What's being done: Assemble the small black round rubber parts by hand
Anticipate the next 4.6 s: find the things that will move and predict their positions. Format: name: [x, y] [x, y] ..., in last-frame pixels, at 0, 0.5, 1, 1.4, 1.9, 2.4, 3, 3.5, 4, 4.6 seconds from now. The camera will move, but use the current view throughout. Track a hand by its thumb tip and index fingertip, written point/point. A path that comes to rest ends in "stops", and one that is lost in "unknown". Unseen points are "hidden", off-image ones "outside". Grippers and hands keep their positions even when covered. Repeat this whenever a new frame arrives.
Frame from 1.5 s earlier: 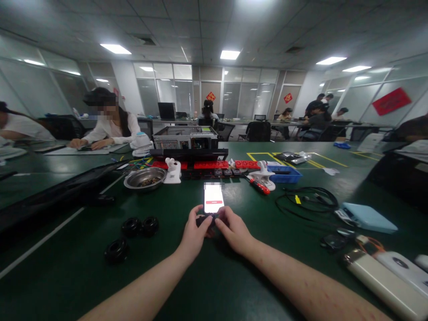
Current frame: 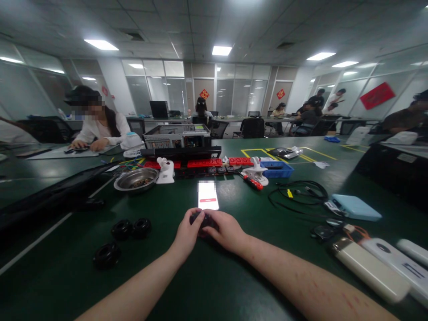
left hand: [204, 211]/[203, 212] [203, 215]/[199, 206] [202, 212]/[199, 208] [201, 214]/[197, 205] [202, 214]/[198, 206] [201, 212]/[201, 209] stops
right hand: [206, 230]/[200, 212] [207, 220]/[203, 215] [206, 226]/[203, 214] [207, 223]/[202, 216] [207, 220]/[205, 217] [208, 225]/[203, 214] [208, 222]/[203, 213] [207, 220]/[207, 219] [207, 221]/[204, 213] [207, 224]/[202, 213]

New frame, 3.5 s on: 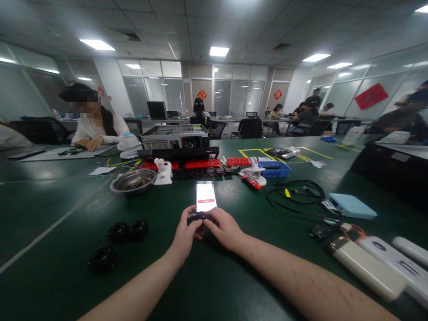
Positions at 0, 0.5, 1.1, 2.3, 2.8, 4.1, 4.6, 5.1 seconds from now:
right hand: [205, 221]/[205, 220] [205, 222]/[202, 214] [205, 225]/[200, 214] [206, 227]/[198, 211] [206, 222]/[202, 217] stops

